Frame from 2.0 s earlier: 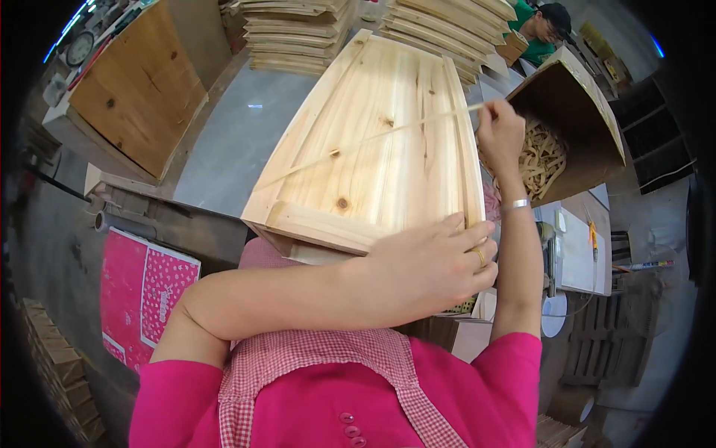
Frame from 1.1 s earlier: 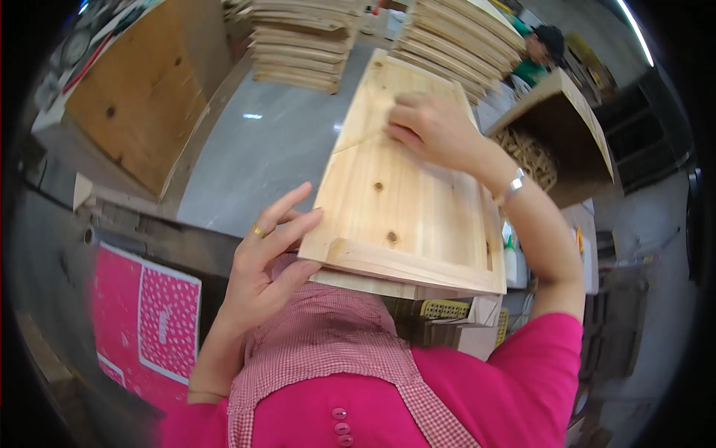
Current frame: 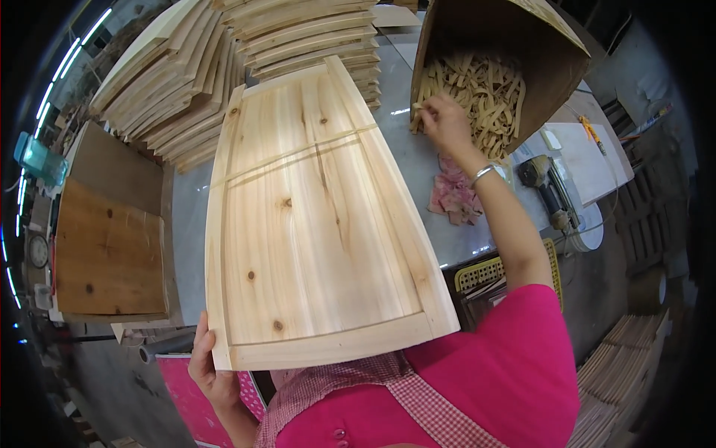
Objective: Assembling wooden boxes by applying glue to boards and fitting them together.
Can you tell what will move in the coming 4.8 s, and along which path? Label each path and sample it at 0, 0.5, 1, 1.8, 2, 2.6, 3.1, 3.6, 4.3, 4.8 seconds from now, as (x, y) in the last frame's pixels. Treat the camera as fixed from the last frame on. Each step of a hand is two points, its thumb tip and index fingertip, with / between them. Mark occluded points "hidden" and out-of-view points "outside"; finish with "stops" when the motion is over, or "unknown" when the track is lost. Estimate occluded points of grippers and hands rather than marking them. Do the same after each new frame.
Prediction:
wooden box: (313, 218) (313, 227) (313, 227) (341, 246) (340, 236) (351, 230) (341, 241) (314, 226) (348, 193) (308, 178)
tan rubber band: (418, 114) (348, 176) (291, 409) (320, 230) (314, 215) (318, 216) (318, 207) (312, 281) stops
left hand: (225, 361)/(210, 332) (272, 396)/(180, 337) (288, 428)/(255, 424) (275, 338)/(278, 326) (272, 330)/(276, 315) (271, 330)/(281, 315) (266, 327)/(276, 312) (213, 328)/(205, 314) (270, 127)/(270, 136) (132, 130)/(153, 156)
right hand: (421, 111)/(424, 111) (329, 227)/(338, 217) (362, 419)/(398, 395) (437, 295)/(444, 295) (436, 288)/(443, 288) (436, 297)/(431, 293) (429, 288)/(426, 286) (482, 220)/(478, 203) (352, 95)/(374, 103) outside/(382, 9)

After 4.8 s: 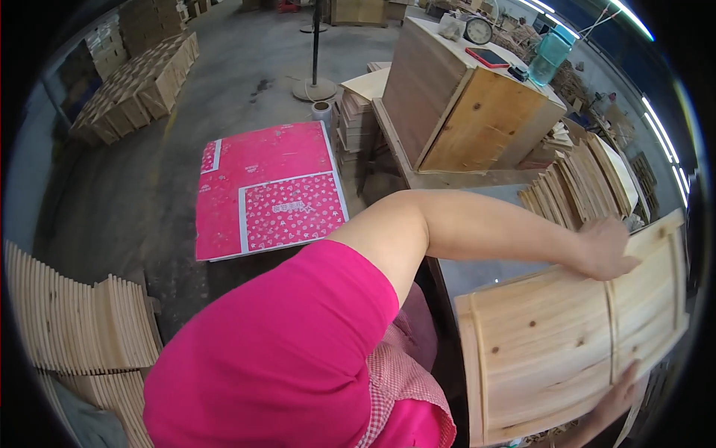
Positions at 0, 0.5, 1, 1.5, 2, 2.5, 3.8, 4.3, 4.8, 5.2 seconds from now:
wooden box: (565, 336) (577, 302) (575, 276) (602, 344) (603, 328) (594, 309) (562, 326) (572, 310) (592, 303) (592, 307)
tan rubber band: (612, 330) (612, 330) (612, 330) (507, 305) (526, 327) (538, 323) stops
left hand: (627, 266)/(603, 255) (560, 260)/(546, 249) (554, 254)/(545, 248) (652, 338)/(669, 322) (645, 352)/(642, 338) (639, 234)/(647, 218) unknown
right hand: (637, 363)/(630, 357) (567, 351)/(587, 353) (567, 354)/(593, 360) (556, 337)/(541, 334) (583, 340)/(572, 342) (642, 360)/(649, 358) (657, 374)/(654, 375) (651, 358)/(648, 356) (667, 317)/(669, 307) (660, 311)/(659, 307)

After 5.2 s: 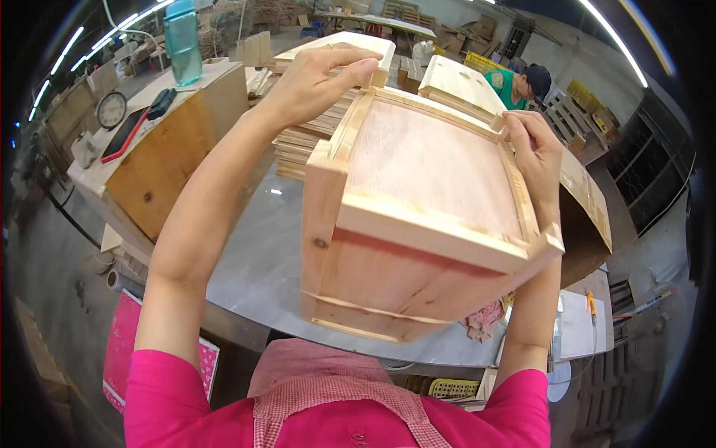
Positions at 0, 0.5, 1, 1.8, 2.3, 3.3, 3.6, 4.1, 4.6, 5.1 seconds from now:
wooden box: (420, 218) (430, 221) (429, 223) (406, 216) (392, 199) (371, 182) (378, 195) (385, 187) (357, 222) (363, 218)
left hand: (366, 63)/(372, 61) (385, 86)/(378, 82) (379, 87)/(379, 84) (382, 74)/(383, 107) (334, 69)/(338, 98) (315, 69)/(331, 89) (339, 76)/(348, 104) (318, 69)/(324, 94) (294, 67)/(292, 94) (294, 68)/(294, 95)
right hand: (512, 122)/(506, 117) (516, 135)/(508, 132) (511, 140)/(503, 137) (498, 134)/(494, 155) (518, 137)/(502, 143) (465, 106)/(466, 134) (470, 116)/(471, 144) (460, 99)/(452, 119) (481, 251)/(479, 252) (456, 263)/(454, 268)

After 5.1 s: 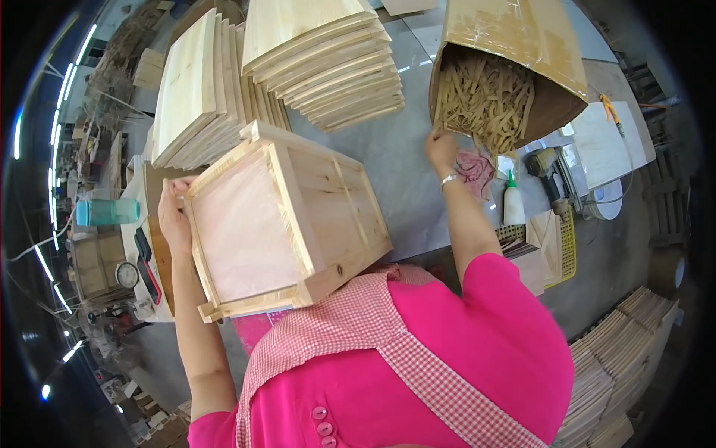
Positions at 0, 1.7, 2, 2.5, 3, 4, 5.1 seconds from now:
wooden box: (285, 224) (278, 223) (263, 220) (229, 249) stops
tan rubber band: (440, 121) (410, 208) (414, 200) (429, 93) (222, 293) (217, 331) (235, 277)
pink rag: (474, 171) (431, 142) (448, 168) stops
left hand: (165, 183)/(184, 193) (159, 185)/(180, 192) (176, 171)/(198, 178) (171, 170)/(156, 154) (214, 301)/(210, 286) (221, 347)/(215, 334) (230, 315)/(203, 293)
right hand: (429, 136)/(431, 140) (434, 163)/(435, 151) (417, 201)/(424, 190) (429, 89)/(441, 89) (225, 313)/(194, 298) (245, 344)/(231, 345) (360, 305)/(365, 254)

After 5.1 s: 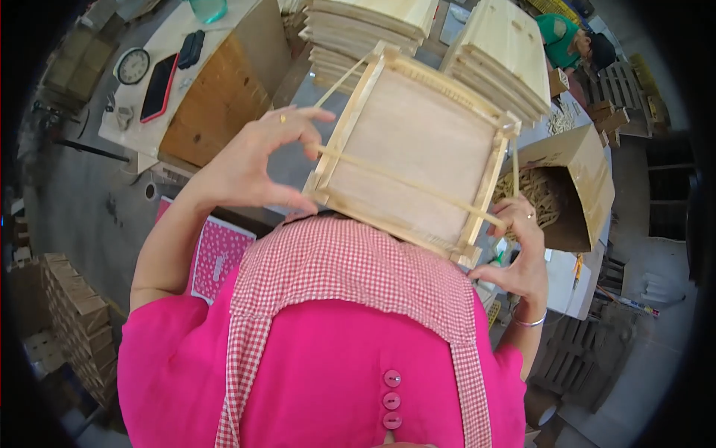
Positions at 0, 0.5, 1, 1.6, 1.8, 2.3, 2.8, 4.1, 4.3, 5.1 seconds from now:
wooden box: (414, 157) (414, 157) (420, 155) (416, 143) (421, 143) (433, 154) (425, 144) (403, 137) (399, 131) (414, 158)
tan rubber band: (370, 197) (370, 197) (370, 197) (370, 197) (370, 197) (370, 197) hidden (406, 179) (415, 172) (381, 233)
tan rubber band: (408, 183) (399, 201) (450, 218) (343, 161) (466, 222) (401, 199) stops
left hand: (312, 209)/(306, 161) (328, 162)/(329, 150) (425, 219)/(442, 195) (426, 212)/(432, 189) (434, 210)/(439, 186) (389, 118)/(391, 80) (366, 76)/(378, 67) (342, 87)/(342, 75) (345, 118)/(337, 88) (356, 108)/(361, 111)
right hand: (463, 275)/(501, 243) (477, 242)/(488, 254) (470, 232)/(479, 230) (434, 201)/(452, 204) (458, 250)/(462, 248) (518, 208)/(513, 192) (506, 153)/(491, 138) (439, 154)/(436, 155) (445, 153)/(441, 154) (485, 157)/(475, 141)

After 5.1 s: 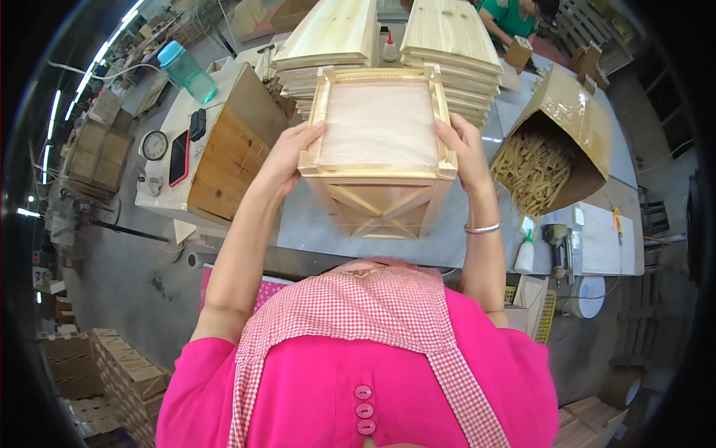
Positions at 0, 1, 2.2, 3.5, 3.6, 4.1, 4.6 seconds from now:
wooden box: (378, 146) (382, 175) (367, 175) (273, 186) (273, 186) (263, 197) (264, 185)
tan rubber band: hidden hidden (361, 225) (361, 225) (361, 225) (295, 174) (314, 145)
left hand: (322, 125)/(332, 129) (326, 171)/(357, 174) (277, 145)/(315, 140) (298, 218)/(276, 176) (306, 223)/(284, 175) (244, 177)/(260, 136) (262, 116)/(295, 110)
right hand: (439, 122)/(431, 115) (429, 159)/(426, 144) (499, 206)/(472, 186) (294, 188)/(281, 170) stops

